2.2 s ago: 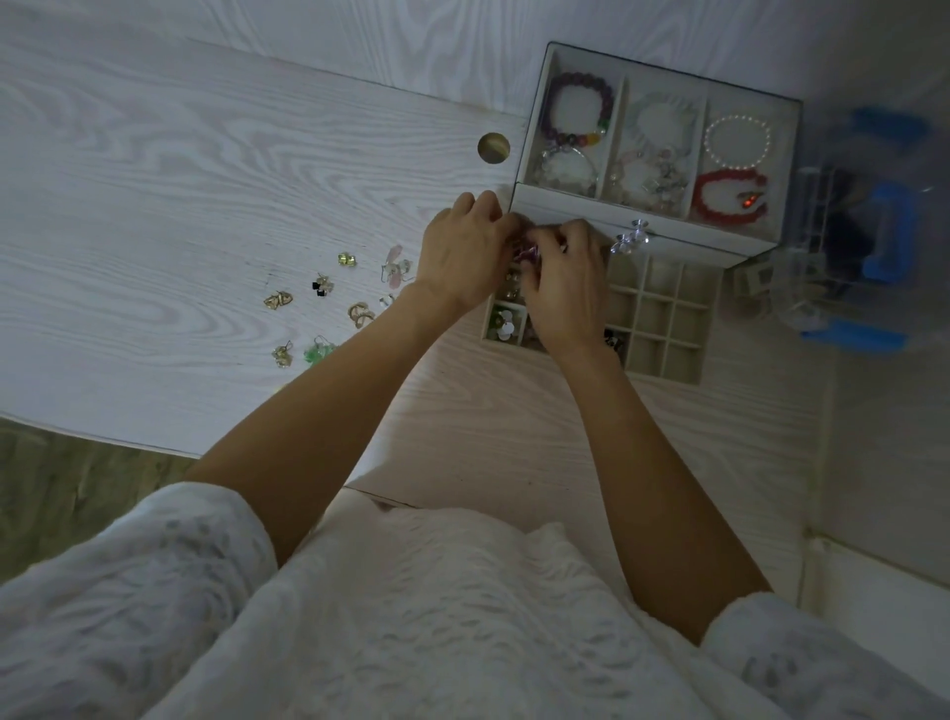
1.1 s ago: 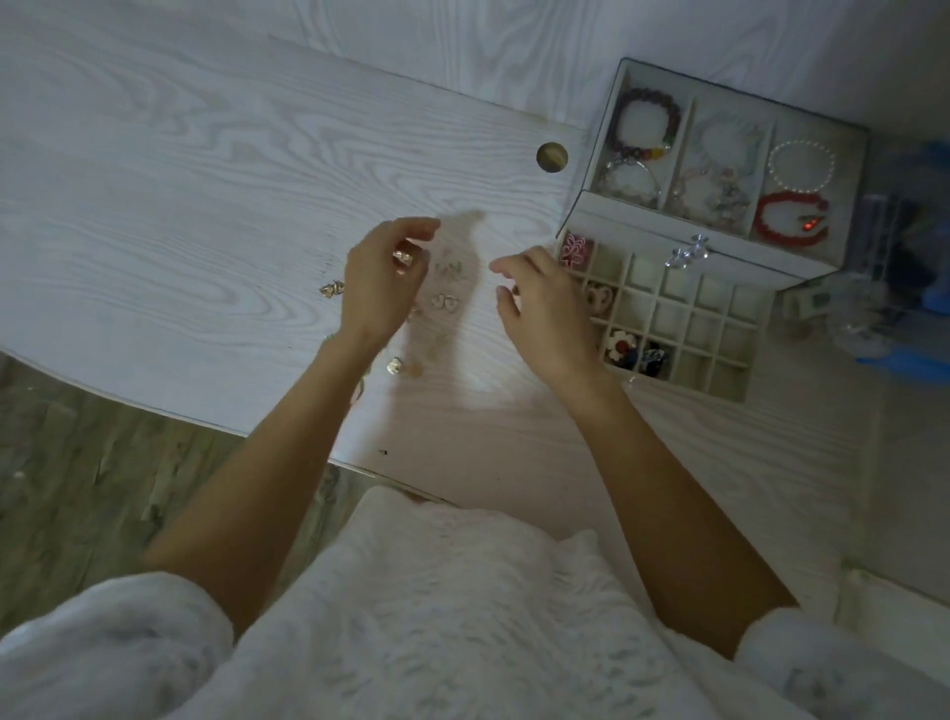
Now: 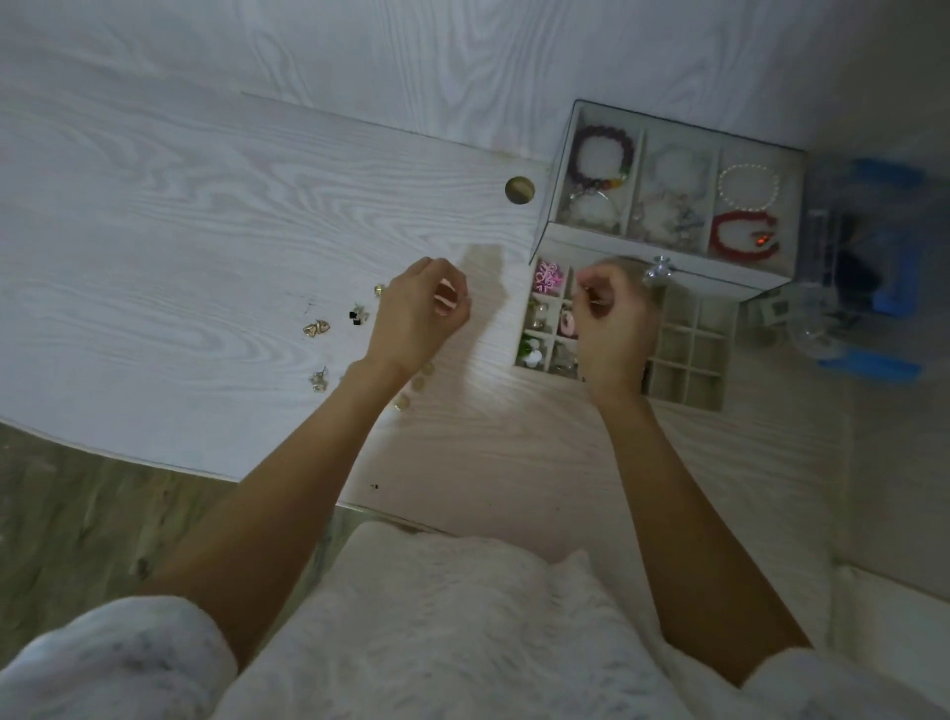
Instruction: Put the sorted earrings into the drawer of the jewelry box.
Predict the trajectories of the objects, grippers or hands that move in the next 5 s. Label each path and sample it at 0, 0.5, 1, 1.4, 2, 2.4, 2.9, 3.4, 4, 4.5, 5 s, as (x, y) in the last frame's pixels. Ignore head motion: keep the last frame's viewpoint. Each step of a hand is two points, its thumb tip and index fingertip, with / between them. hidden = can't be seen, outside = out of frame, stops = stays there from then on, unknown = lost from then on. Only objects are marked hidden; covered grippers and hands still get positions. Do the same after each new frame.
green dangling earrings: (353, 386) (353, 386) (353, 386) (351, 385) (349, 383) (366, 377) (508, 350) (623, 319) (615, 323) (612, 327) (608, 331)
left hand: (464, 298)/(461, 293) (576, 288)/(587, 280) (552, 299)/(564, 300) (433, 358)/(449, 350) (336, 391)/(331, 380) (356, 384)/(353, 377) (508, 362)/(502, 349) (616, 334)/(607, 315) (613, 322)/(610, 312) (592, 339)/(581, 344) (486, 358)/(482, 365)
right hand: (577, 288)/(577, 278) (611, 306)/(592, 277) (580, 312)/(584, 274) (519, 357)/(506, 344) (366, 393)/(361, 366) (374, 375)/(372, 358) (567, 353)/(566, 345) (652, 317)/(650, 311) (634, 317)/(633, 306) (624, 324)/(617, 314) (543, 377)/(534, 355)

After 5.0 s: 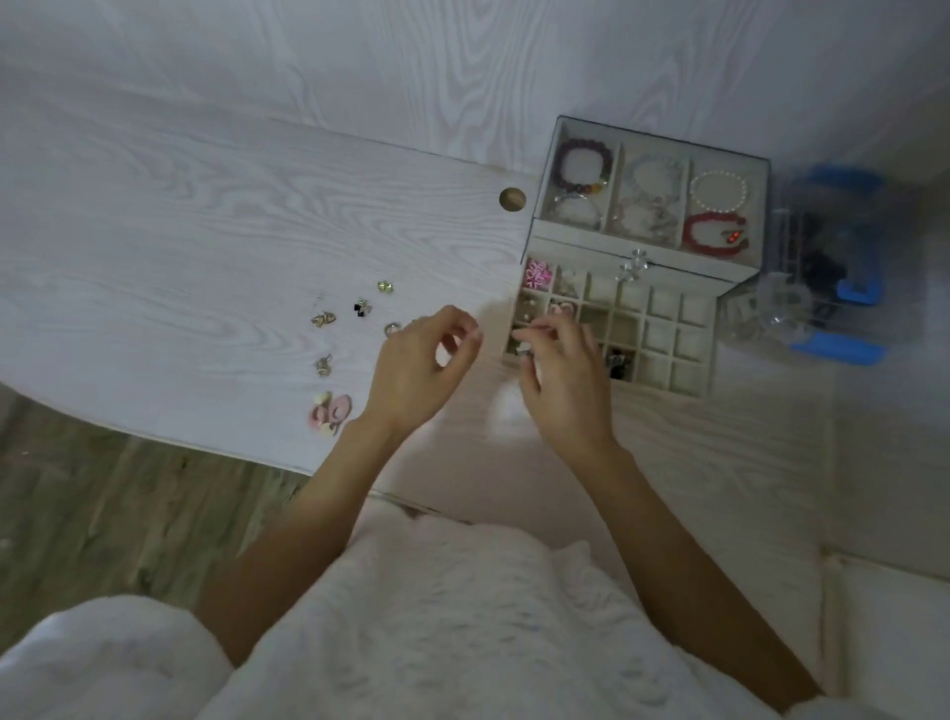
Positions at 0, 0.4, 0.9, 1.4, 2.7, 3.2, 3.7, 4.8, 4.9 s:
pink oval hoop earrings: (330, 413) (330, 413) (349, 413) (494, 357) (631, 326) stops
left hand: (477, 329)/(474, 338) (332, 406)/(307, 379) (329, 416)/(328, 399) (500, 359)/(507, 349) (608, 334)/(617, 328) (599, 349)/(607, 333) (574, 337)/(589, 321) (397, 388)/(400, 379) (396, 387)/(399, 376)
right hand: (532, 355)/(524, 335) (365, 396)/(354, 373) (373, 420)/(367, 416) (618, 350)/(617, 344) (640, 332)/(644, 322) (645, 312)/(647, 314) (629, 333)/(618, 328) (427, 374)/(422, 366) (427, 372)/(422, 364)

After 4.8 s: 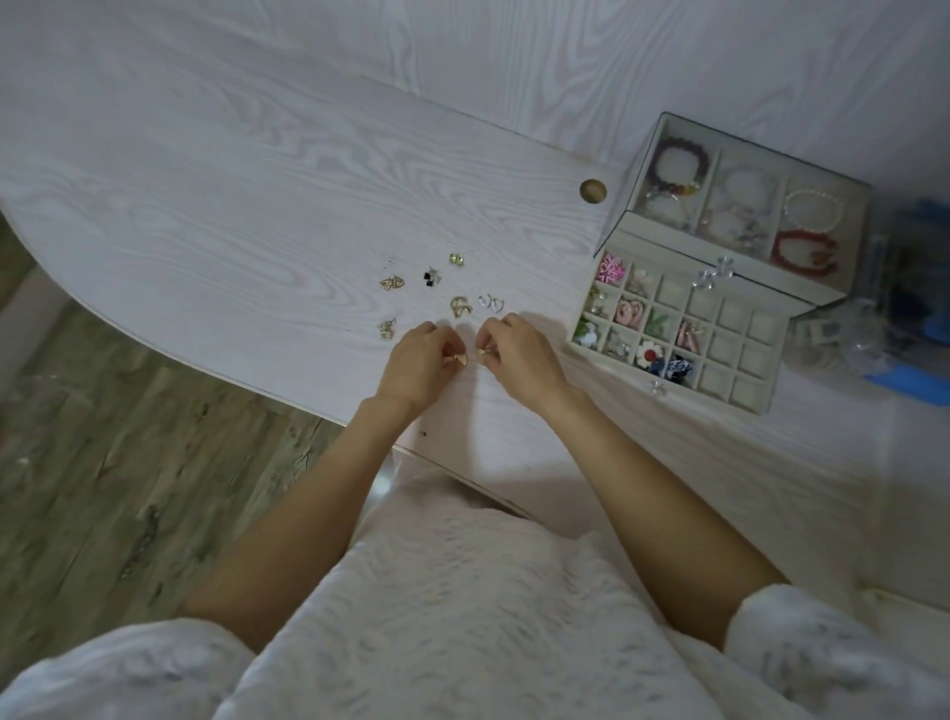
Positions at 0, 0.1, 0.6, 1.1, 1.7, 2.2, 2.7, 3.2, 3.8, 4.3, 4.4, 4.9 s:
gold square earrings: (457, 359) (457, 357) (458, 356) (468, 357) (509, 350) (677, 297) (672, 298) stops
gold round earrings: (484, 352) (483, 351) (487, 353) (492, 357) (516, 369) (738, 359) (710, 299) (704, 303) (697, 307) stops
silver heart earrings: (491, 303) (491, 303) (491, 303) (491, 303) (491, 303) (491, 303) (491, 303) (491, 303) (491, 303) (494, 307) (503, 306) (530, 369)
left hand: (454, 361)/(457, 353) (453, 360)/(456, 351) (454, 365)/(458, 355) (461, 359)/(466, 355) (498, 349)/(504, 347) (670, 301)/(679, 298) (659, 308)/(665, 303) (654, 314)/(657, 305) (440, 327)/(443, 304) (460, 306)/(463, 299) (459, 306)/(463, 305) (471, 316)/(479, 311)
right hand: (485, 352)/(480, 343) (486, 350)/(481, 341) (487, 357)/(483, 352) (501, 349)/(492, 351) (529, 361)/(518, 367) (748, 355)/(749, 350) (723, 298)/(718, 299) (724, 301)/(714, 299) (513, 316)/(503, 302) (502, 311)/(494, 303) (504, 310)/(498, 305) (534, 370)/(532, 370)

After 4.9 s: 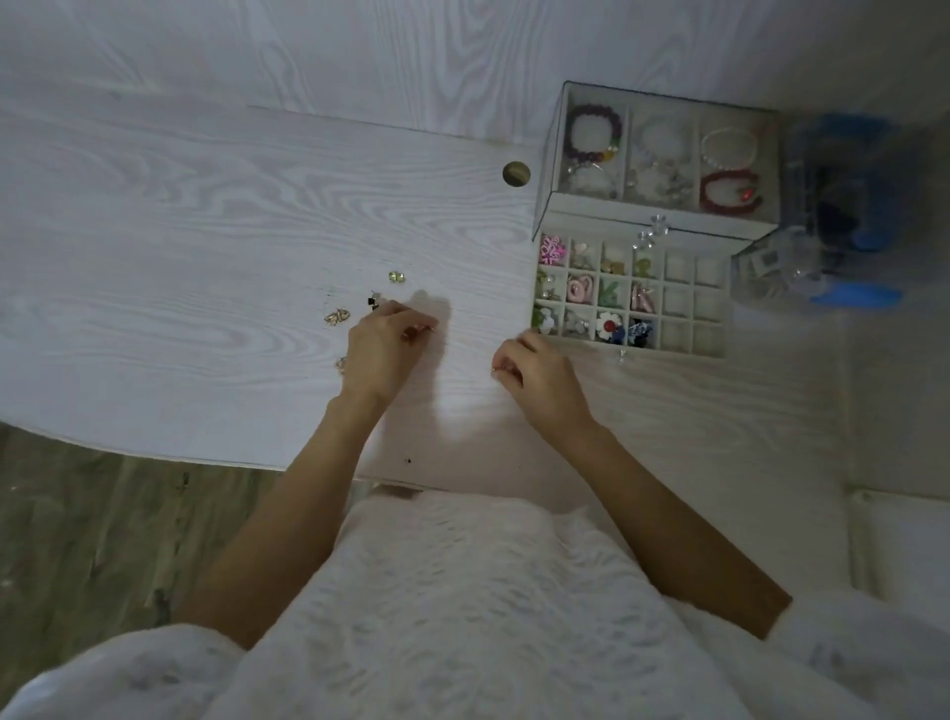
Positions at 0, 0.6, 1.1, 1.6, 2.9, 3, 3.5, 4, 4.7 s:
gold twisted hoop earrings: (416, 333) (676, 333) stops
silver heart earrings: (497, 370) (731, 382) (722, 335) (674, 302) stops
black clover earrings: (376, 301) (376, 301) (376, 301) (376, 301) (374, 302) (377, 301) (460, 336) (673, 274) (673, 273)
yellow-gold stud earrings: (396, 276) (396, 276) (396, 276) (396, 276) (405, 289) (412, 294) (485, 355) (722, 353) (713, 294)
left hand: (425, 331)/(432, 325) (676, 336)/(687, 333) (664, 345)/(663, 340) (642, 350)/(650, 349) (374, 299)/(373, 289) (374, 299)/(377, 303) (461, 343)/(463, 334) (670, 283)/(677, 270) (658, 316)/(666, 290)
right hand: (501, 370)/(500, 371) (728, 382)/(737, 381) (722, 335)/(723, 333) (690, 297)/(676, 292) (413, 287)/(403, 283) (424, 298)/(410, 291) (500, 347)/(486, 339) (720, 354)/(721, 343) (718, 301)/(715, 299)

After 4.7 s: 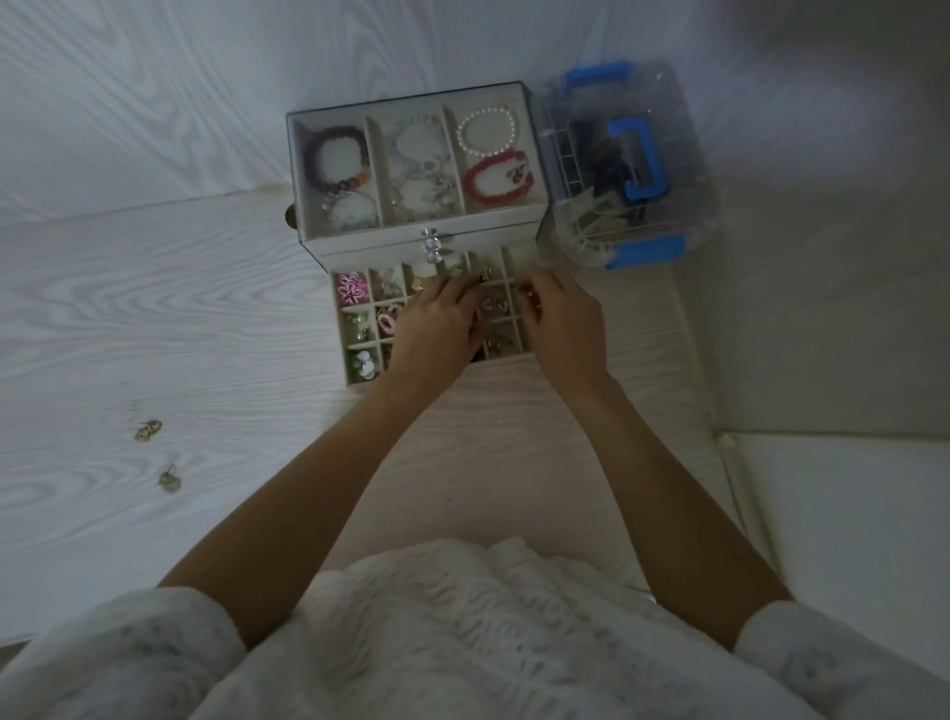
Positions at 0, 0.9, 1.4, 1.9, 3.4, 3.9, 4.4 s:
yellow-gold stud earrings: (524, 285) (513, 263) stops
gold knot earrings: (147, 430) (147, 430) (147, 430) (160, 432) (513, 350) (528, 330) (534, 343)
pale gold cluster earrings: (169, 480) (169, 480) (169, 480) (168, 471) (299, 409) (460, 319) hidden
left hand: (480, 324)/(480, 294) (298, 398)/(307, 387) (183, 496)/(141, 483) (170, 480)/(174, 470) (296, 416)/(296, 417) (457, 328)/(456, 325) (526, 294)/(529, 289)
right hand: (525, 295)/(523, 292) (392, 393)/(379, 388) (174, 441)/(128, 421) (153, 442)/(143, 424) (514, 352)/(517, 340) (549, 335)/(525, 327) (551, 349)/(550, 326)

